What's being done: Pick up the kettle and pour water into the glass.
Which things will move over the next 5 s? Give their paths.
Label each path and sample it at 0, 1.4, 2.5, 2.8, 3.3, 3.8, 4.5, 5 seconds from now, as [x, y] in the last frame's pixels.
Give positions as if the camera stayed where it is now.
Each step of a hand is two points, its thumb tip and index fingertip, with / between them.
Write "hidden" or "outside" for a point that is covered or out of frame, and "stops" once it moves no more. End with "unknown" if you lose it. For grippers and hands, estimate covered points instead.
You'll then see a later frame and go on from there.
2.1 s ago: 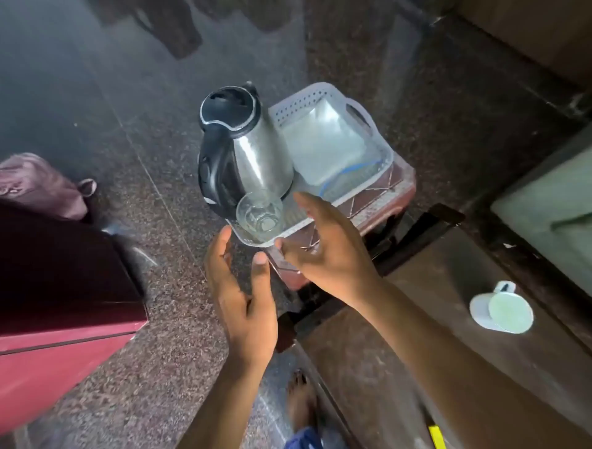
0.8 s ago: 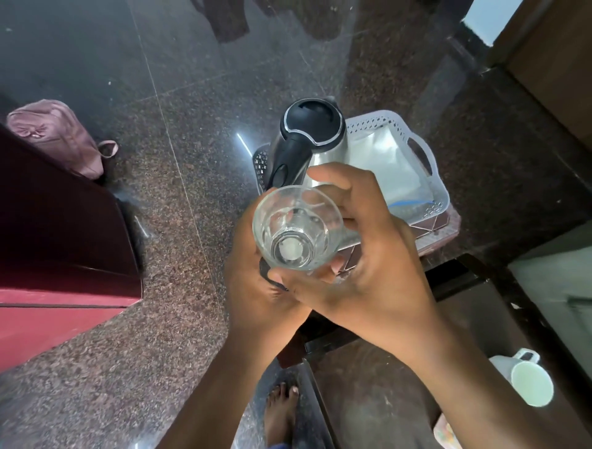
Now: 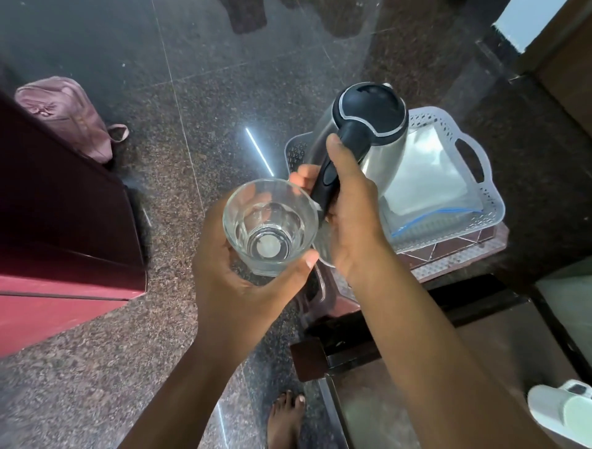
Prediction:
clear drinking glass: [270, 227] outside outside outside outside outside outside outside
steel kettle with black lid and handle: [361, 144] outside hidden hidden hidden hidden hidden hidden
left hand: [310, 251]/[255, 188] outside/[559, 274] outside outside outside outside outside outside

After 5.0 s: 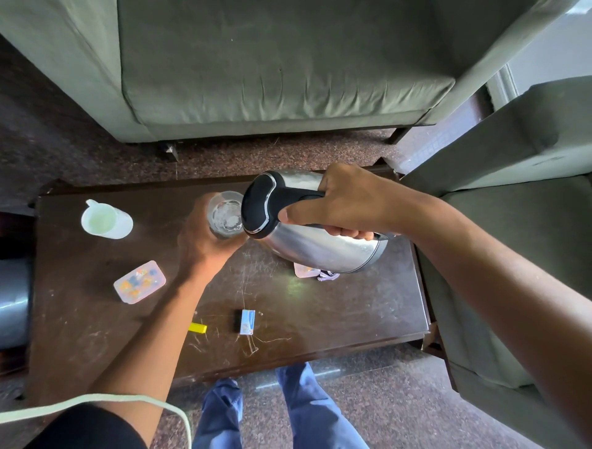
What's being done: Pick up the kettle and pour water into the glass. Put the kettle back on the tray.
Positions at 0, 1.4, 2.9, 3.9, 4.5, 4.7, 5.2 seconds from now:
clear drinking glass: [227, 214] [228, 217] [226, 216] [226, 205] [228, 202] [228, 203] [216, 199]
steel kettle with black lid and handle: [310, 221] [312, 226] [309, 229] [322, 176] [313, 157] [311, 157] [263, 146]
left hand: [250, 230]/[219, 195] [253, 233]/[220, 199] [257, 231]/[222, 198] [248, 218]/[218, 191] [249, 215]/[218, 192] [249, 218]/[217, 189] [220, 232]/[171, 191]
right hand: [282, 214]/[332, 230] [283, 221]/[331, 233] [283, 224]/[332, 241] [344, 199]/[381, 238] [333, 177]/[361, 221] [328, 177]/[359, 219] [278, 164]/[340, 213]

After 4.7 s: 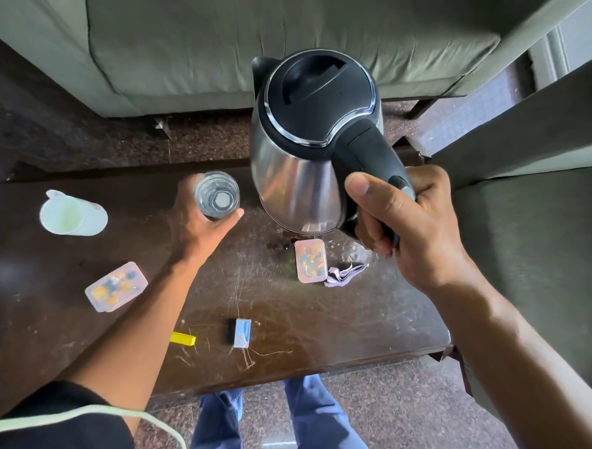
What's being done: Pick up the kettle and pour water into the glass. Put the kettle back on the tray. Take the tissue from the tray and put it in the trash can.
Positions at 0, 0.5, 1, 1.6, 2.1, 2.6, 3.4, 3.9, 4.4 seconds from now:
clear drinking glass: [217, 195] [204, 193] stops
steel kettle with black lid and handle: [319, 144] [243, 132] outside outside outside outside outside stops
left hand: [243, 213]/[203, 178] [199, 241]/[134, 186] outside outside outside outside outside outside outside
right hand: [345, 179]/[386, 238] [250, 176]/[363, 244] unknown

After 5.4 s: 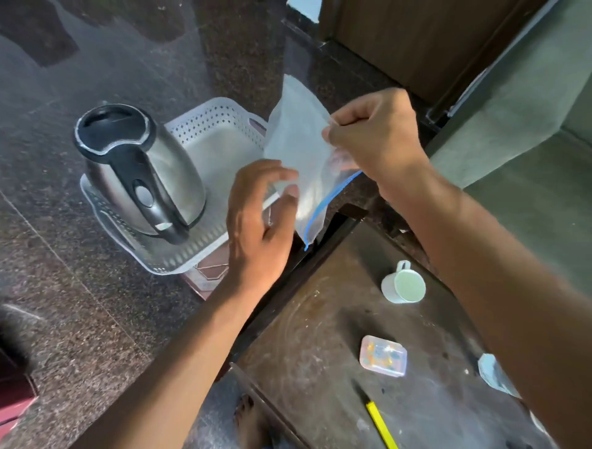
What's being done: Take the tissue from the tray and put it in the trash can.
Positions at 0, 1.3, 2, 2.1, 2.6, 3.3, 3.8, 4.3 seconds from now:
clear zip bag with blue seal: [305, 157] outside outside outside outside outside outside outside
white tissue: [300, 148] outside outside outside outside outside outside outside
left hand: [287, 191]/[289, 180] [578, 367]/outside outside outside outside [590, 413]/outside outside outside
right hand: [335, 141]/[342, 145] outside outside outside outside outside outside outside

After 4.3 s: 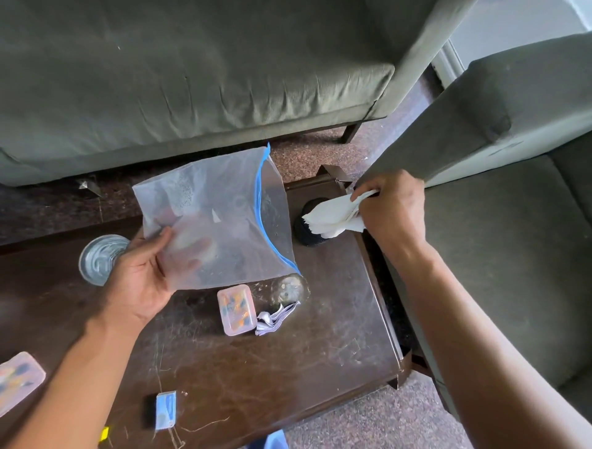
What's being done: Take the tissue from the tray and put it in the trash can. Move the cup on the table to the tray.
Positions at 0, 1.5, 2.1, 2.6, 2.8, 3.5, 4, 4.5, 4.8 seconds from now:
clear zip bag with blue seal: [217, 220] [92, 247] outside outside outside outside outside outside outside
white tissue: [333, 216] [350, 207] stops
left hand: [167, 234]/[174, 209] [70, 238]/[74, 212] outside unknown
right hand: [380, 207]/[349, 193] [164, 182]/[168, 192] outside outside outside outside outside outside outside

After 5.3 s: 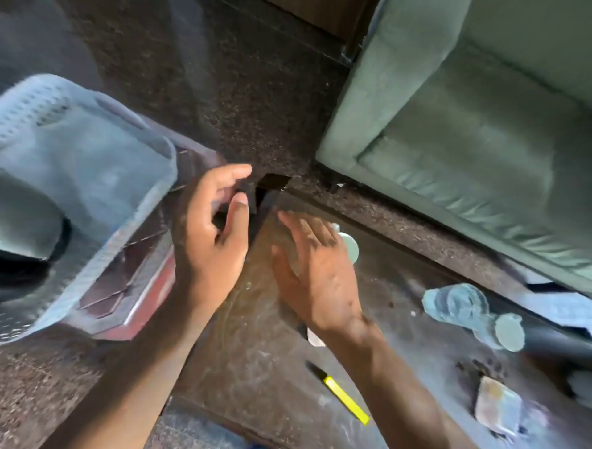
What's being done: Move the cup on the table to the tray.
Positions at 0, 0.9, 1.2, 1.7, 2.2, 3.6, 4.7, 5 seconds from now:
white mug: [347, 246] [347, 246] [347, 246] [347, 246] [347, 246] [334, 247] [117, 131] [101, 140]
small white teacup: [501, 331] [501, 331] [499, 329] [548, 327] [569, 315] [250, 251] [61, 124] [55, 115]
left hand: [236, 199]/[242, 173] [522, 347]/[535, 323] [542, 346]/[543, 320] [522, 345]/[540, 309] [590, 358]/[531, 275] [270, 270]/[234, 229] [90, 132]/[45, 117] [78, 118]/[35, 103]
right hand: [277, 248]/[284, 216] [505, 340]/[542, 329] [484, 334]/[511, 326] [532, 333]/[556, 324] [563, 346]/[579, 296] [321, 259]/[346, 236] [118, 160]/[130, 116] [102, 160]/[116, 118]

